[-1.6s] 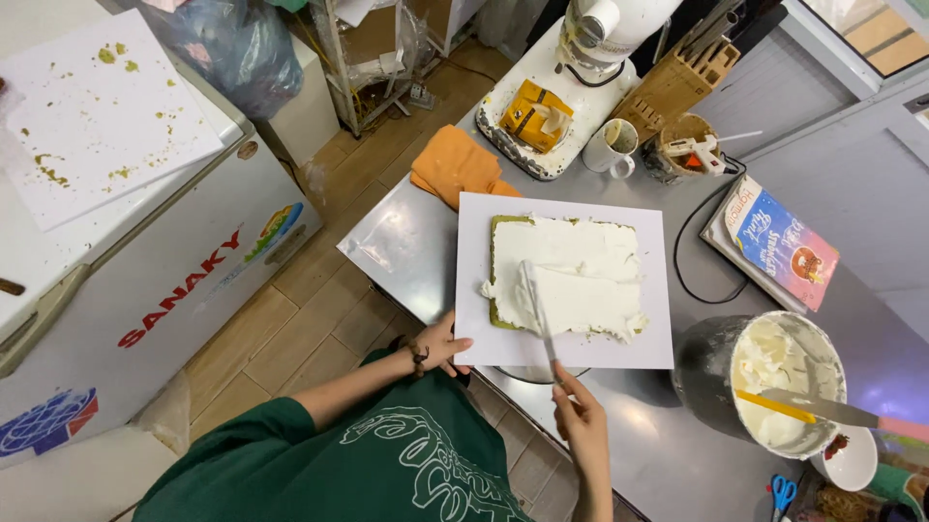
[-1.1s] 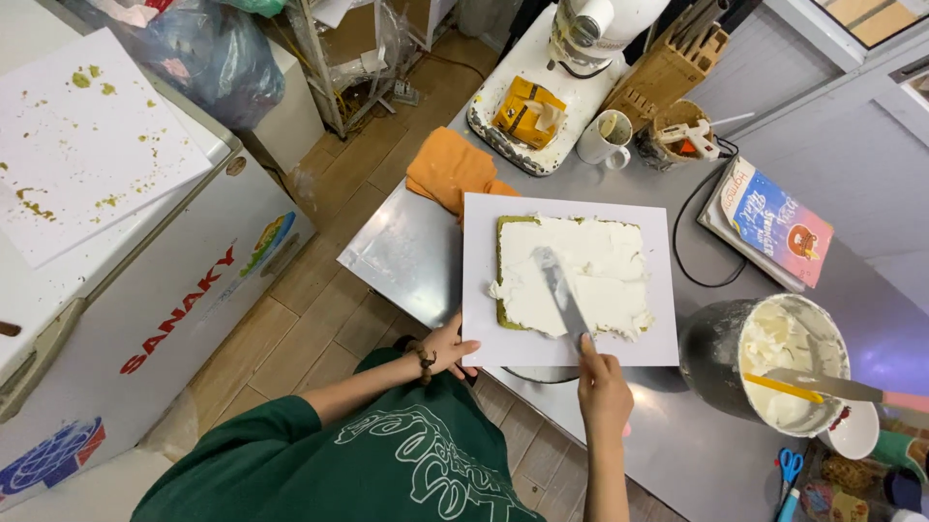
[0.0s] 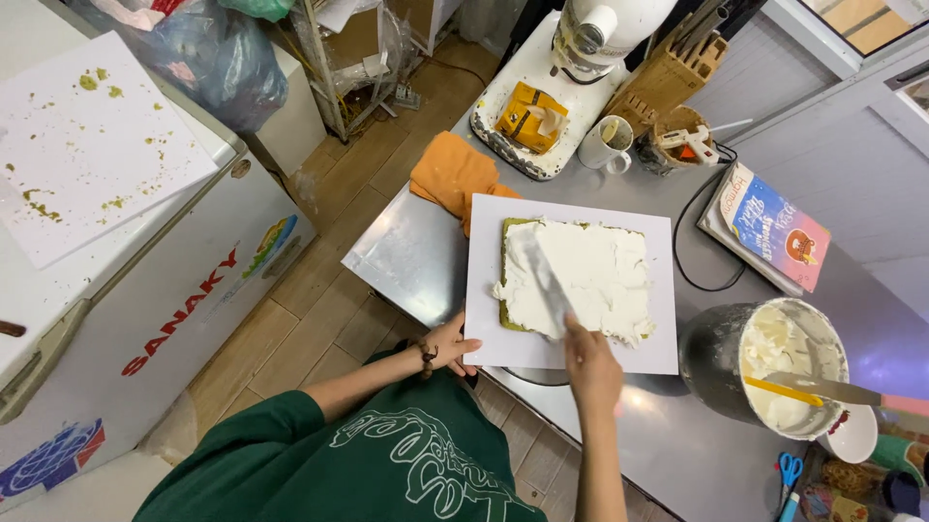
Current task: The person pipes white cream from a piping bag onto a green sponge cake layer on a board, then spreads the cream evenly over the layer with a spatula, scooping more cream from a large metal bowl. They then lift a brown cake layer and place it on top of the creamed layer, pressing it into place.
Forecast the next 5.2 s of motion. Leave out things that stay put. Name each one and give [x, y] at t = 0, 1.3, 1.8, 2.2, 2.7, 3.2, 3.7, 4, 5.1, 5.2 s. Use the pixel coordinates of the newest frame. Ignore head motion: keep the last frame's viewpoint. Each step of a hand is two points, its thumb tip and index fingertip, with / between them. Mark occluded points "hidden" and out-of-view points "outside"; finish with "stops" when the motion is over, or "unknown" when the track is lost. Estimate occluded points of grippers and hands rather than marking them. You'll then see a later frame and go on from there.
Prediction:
metal icing spatula with pink handle: [562, 309] [589, 317] [566, 313] [607, 357] [630, 386] [611, 384] [556, 376] [594, 373] [578, 355] [567, 352]
right hand: [568, 339]/[573, 323] [582, 349]/[586, 330] [575, 341]/[576, 325] [599, 389]/[610, 372] [612, 434]/[616, 411] [590, 426]/[595, 404] [556, 416]/[563, 395] [578, 405]/[591, 390] [574, 390]/[583, 375] [579, 393]/[584, 375]

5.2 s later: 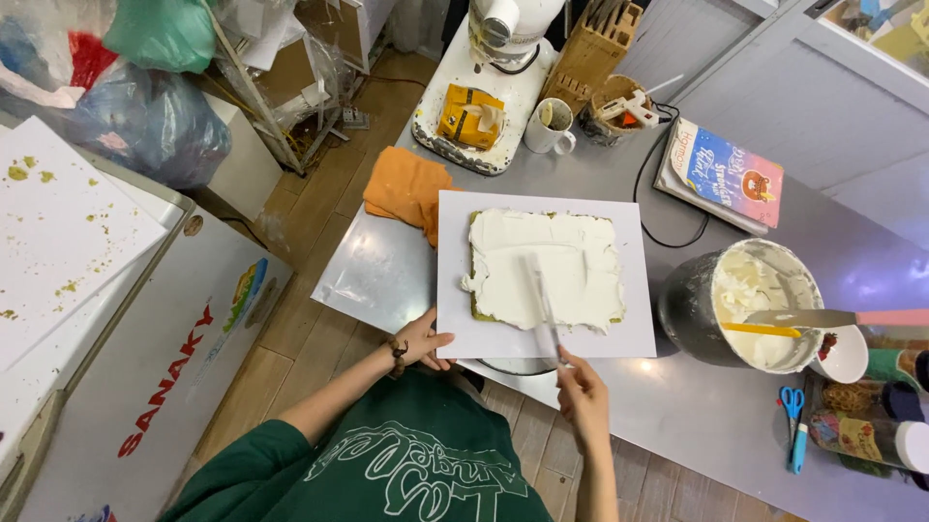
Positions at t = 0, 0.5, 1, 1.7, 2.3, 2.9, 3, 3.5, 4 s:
metal icing spatula with pink handle: [550, 328] [532, 330] [701, 384] [764, 310] [803, 314] [554, 342] [582, 337] [620, 333] [617, 308]
right hand: [569, 364]/[572, 346] [571, 364]/[568, 344] [680, 416]/[697, 405] [773, 309]/[775, 311] [816, 334]/[803, 341] [571, 384]/[573, 359] [593, 379]/[594, 357] [607, 372]/[612, 356] [611, 347]/[615, 330]

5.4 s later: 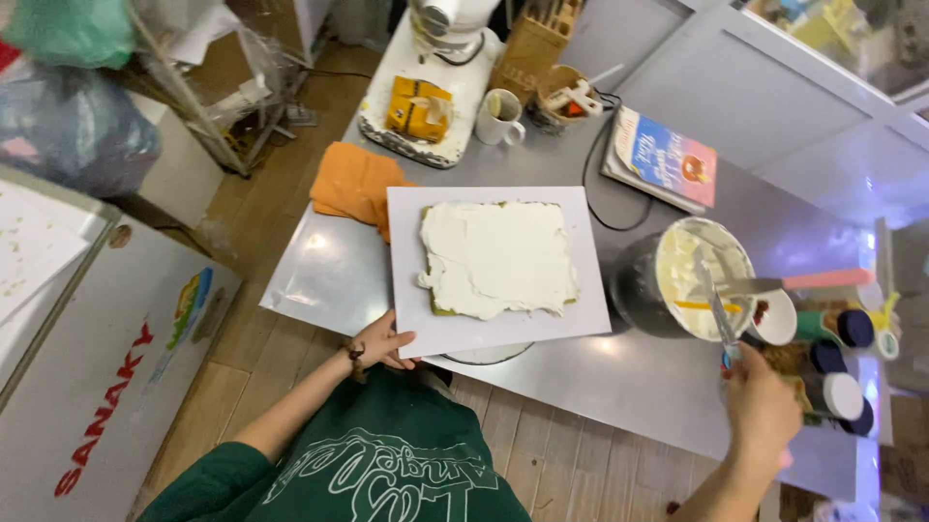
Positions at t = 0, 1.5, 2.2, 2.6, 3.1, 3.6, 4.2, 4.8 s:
metal icing spatula with pink handle: [724, 331] [483, 321] [554, 304] [509, 299] [740, 303] [701, 304] [680, 319] [567, 319]
left hand: [414, 334]/[411, 316] [419, 334]/[416, 305] stops
right hand: [734, 370]/[739, 343] [499, 364]/[498, 338] [551, 350]/[551, 328] [535, 340]/[536, 314] [766, 308]/[771, 305] [710, 298]/[709, 301] [684, 362]/[687, 333] [574, 354]/[575, 335]

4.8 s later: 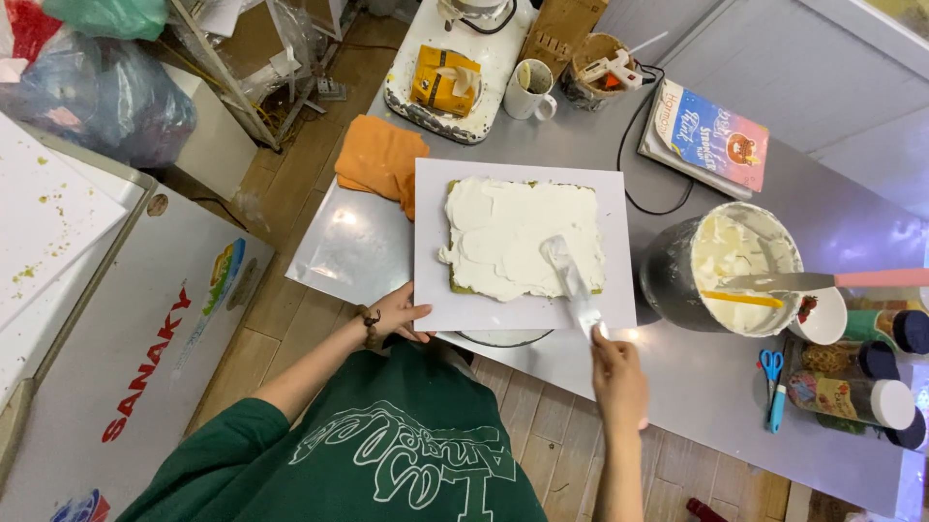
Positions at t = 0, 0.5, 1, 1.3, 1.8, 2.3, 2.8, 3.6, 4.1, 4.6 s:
metal icing spatula with pink handle: [586, 312] [598, 346] [596, 351] [611, 304] [631, 310] [514, 313] [692, 293] [744, 338] [682, 415] [624, 356]
white board with creamed green sponge layer: [523, 241] [536, 263] [532, 258] [530, 259] [532, 244] [524, 243] [517, 245] [514, 236] stops
left hand: [430, 305]/[429, 286] [417, 250]/[421, 226] [413, 237]/[418, 220] [408, 234]/[413, 221] [413, 278]/[407, 256] [424, 306]/[408, 279] [428, 322]/[411, 295] [433, 327]/[417, 297] [424, 320]/[408, 292] [420, 303]/[418, 292]
right hand: [592, 347]/[593, 328] [618, 378]/[619, 362] [628, 377]/[627, 362] [630, 340]/[630, 324] [642, 350]/[647, 333] [542, 346]/[535, 326] [670, 331]/[689, 310] [734, 377]/[777, 357] [679, 440]/[699, 423] [617, 388]/[628, 368]

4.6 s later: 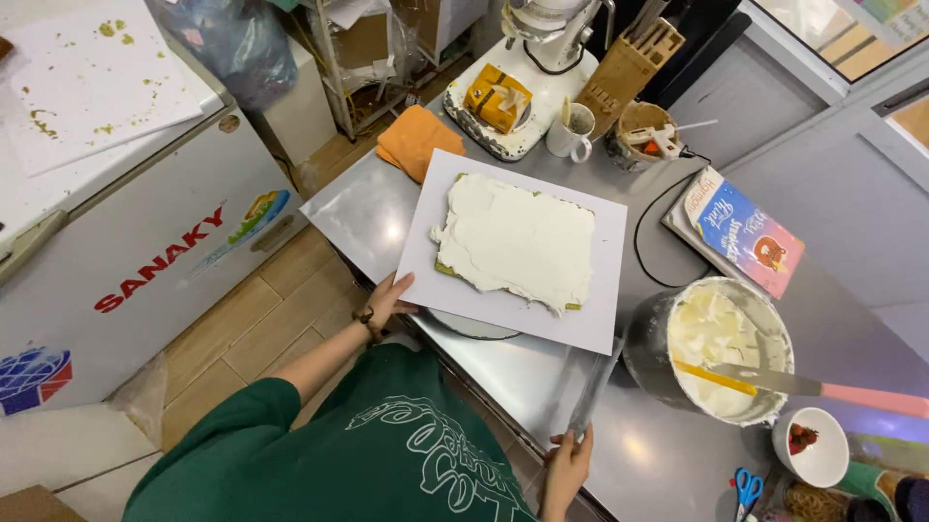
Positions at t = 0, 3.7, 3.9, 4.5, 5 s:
metal icing spatula with pink handle: [586, 406] hidden hidden hidden [553, 377]
white board with creamed green sponge layer: [515, 246] hidden hidden [474, 252] [474, 252]
brown cake layer: hidden outside outside [235, 82] [362, 119]
left hand: [407, 273]/[412, 268] outside outside [206, 96]/[207, 65] [281, 87]/[304, 86]

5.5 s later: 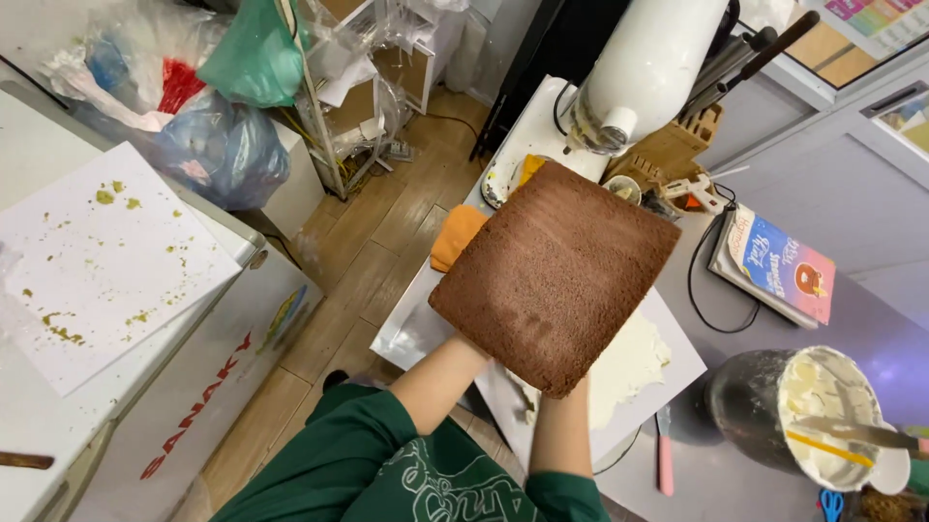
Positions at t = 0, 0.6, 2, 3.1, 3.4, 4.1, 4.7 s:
brown cake layer: [556, 276] [464, 277] [490, 300] [554, 260] [559, 275] [608, 320] [600, 349]
left hand: [500, 287]/[513, 267] [492, 250]/[514, 227] [431, 274]/[472, 274] [504, 303]/[491, 291] [519, 329]/[503, 307] [542, 371]/[572, 352] [569, 402]/[587, 395]
right hand: [624, 290]/[606, 271] [618, 201]/[631, 191] [623, 249]/[619, 230] [611, 244]/[604, 231] [607, 248]/[602, 230] [652, 291]/[640, 274] [655, 314]/[646, 297]

